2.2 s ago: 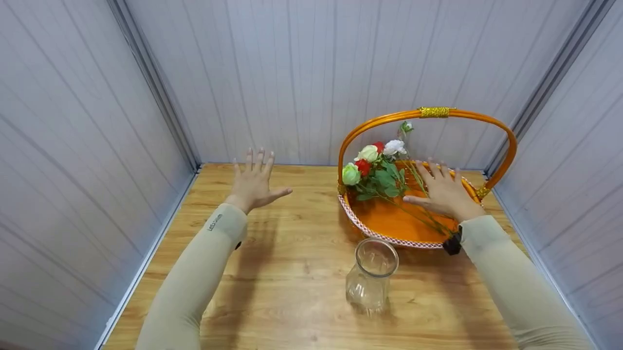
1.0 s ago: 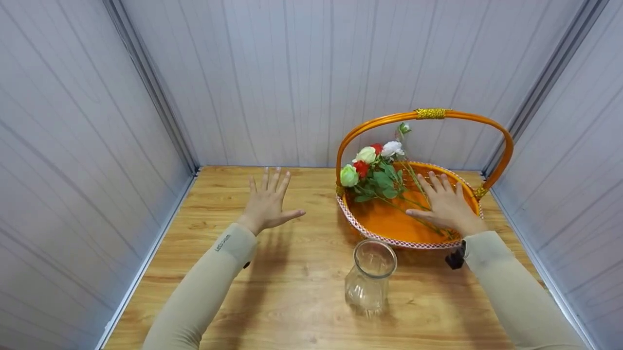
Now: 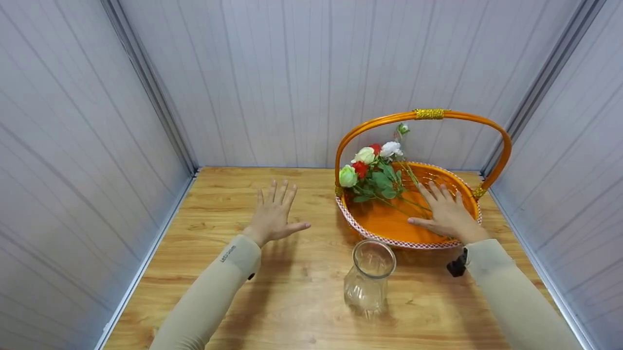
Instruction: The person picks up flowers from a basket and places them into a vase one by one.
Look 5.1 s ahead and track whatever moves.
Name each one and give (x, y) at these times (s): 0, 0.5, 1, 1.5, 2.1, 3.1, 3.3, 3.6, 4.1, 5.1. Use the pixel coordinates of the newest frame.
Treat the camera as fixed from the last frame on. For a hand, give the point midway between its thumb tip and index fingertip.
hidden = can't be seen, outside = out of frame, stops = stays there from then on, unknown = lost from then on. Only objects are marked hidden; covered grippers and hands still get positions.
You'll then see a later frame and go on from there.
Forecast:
clear glass vase: (369, 278) (369, 278) (369, 278) (369, 278) (369, 278) (369, 278) (369, 278) (368, 278) (370, 278) (353, 267)
left hand: (300, 203) (305, 209) (316, 218) (329, 235) (337, 251) (358, 274) (362, 274) (363, 277) (360, 278) (345, 267)
right hand: (410, 200) (413, 205) (414, 209) (414, 217) (412, 228) (411, 237) (411, 238) (412, 240) (414, 243) (416, 246)

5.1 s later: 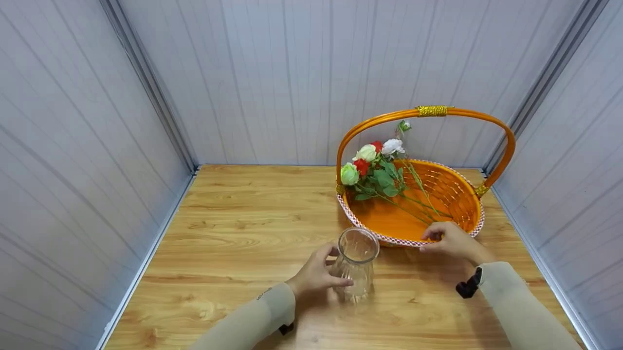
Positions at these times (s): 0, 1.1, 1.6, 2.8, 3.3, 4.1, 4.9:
clear glass vase: (355, 265) (334, 252) (324, 251) stops
left hand: (347, 265) (326, 253) (317, 253) stops
right hand: (418, 244) (418, 244) (418, 244) (419, 225) (414, 209) (403, 208) (401, 211)

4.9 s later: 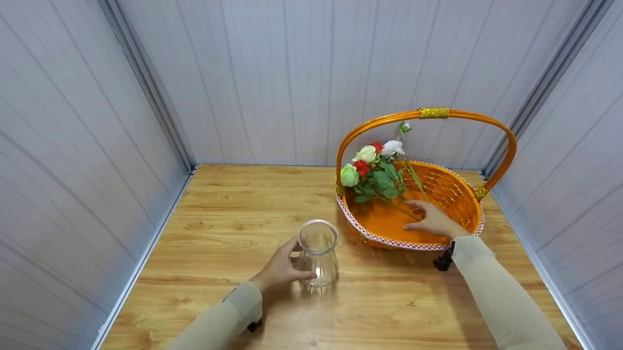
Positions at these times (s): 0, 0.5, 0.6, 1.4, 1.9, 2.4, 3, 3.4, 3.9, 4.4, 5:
pale green rose: (349, 175) (349, 175) (349, 175) (349, 176) (351, 171) (362, 157) (359, 164) (348, 172) (332, 175) (318, 176) (301, 164)
right hand: (401, 213) (396, 214) (396, 215) (399, 213) (404, 205) (412, 198) (416, 201) (409, 203) (397, 204) (386, 206) (368, 207)

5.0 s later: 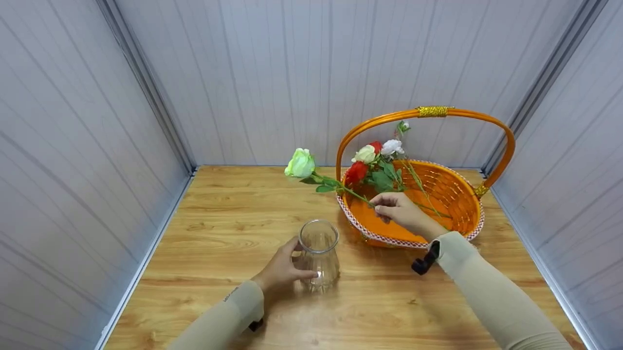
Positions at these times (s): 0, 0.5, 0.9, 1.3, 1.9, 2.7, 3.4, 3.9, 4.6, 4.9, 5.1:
pale green rose: (301, 164) (299, 144) (297, 127) (296, 110) (312, 87) (317, 105) (315, 125) (316, 143) (299, 162) stops
right hand: (368, 206) (355, 209) (345, 200) (332, 189) (322, 177) (320, 195) (320, 207) (318, 223) (321, 220) (331, 216) (339, 214)

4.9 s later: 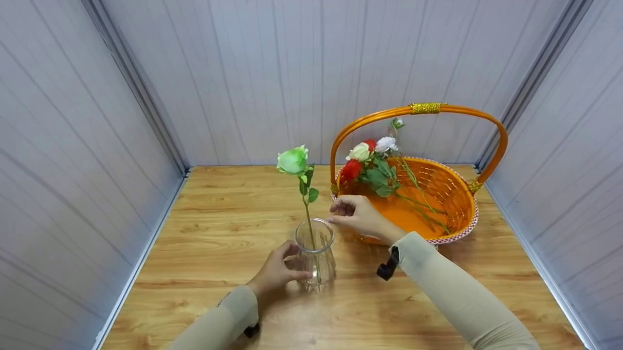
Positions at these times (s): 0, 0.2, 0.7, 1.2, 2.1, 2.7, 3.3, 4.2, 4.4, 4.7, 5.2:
right hand: (326, 215) (333, 212) (349, 210) (366, 211) (392, 207) (406, 203) (418, 196) stops

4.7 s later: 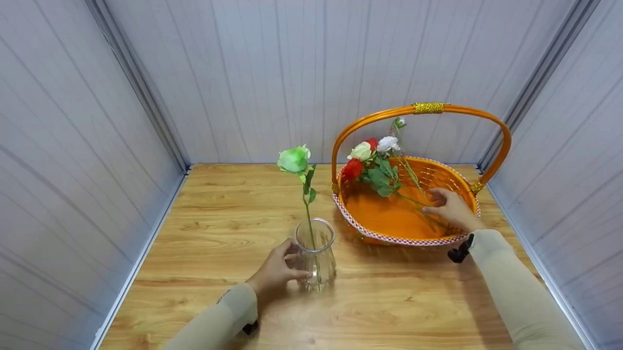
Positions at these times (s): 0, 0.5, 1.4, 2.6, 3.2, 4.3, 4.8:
white flower with bud: (387, 144) (387, 144) (388, 144) (391, 129) (392, 126) stops
right hand: (422, 198) (422, 199) (420, 198) (421, 189) (423, 188) (414, 188) (407, 187)

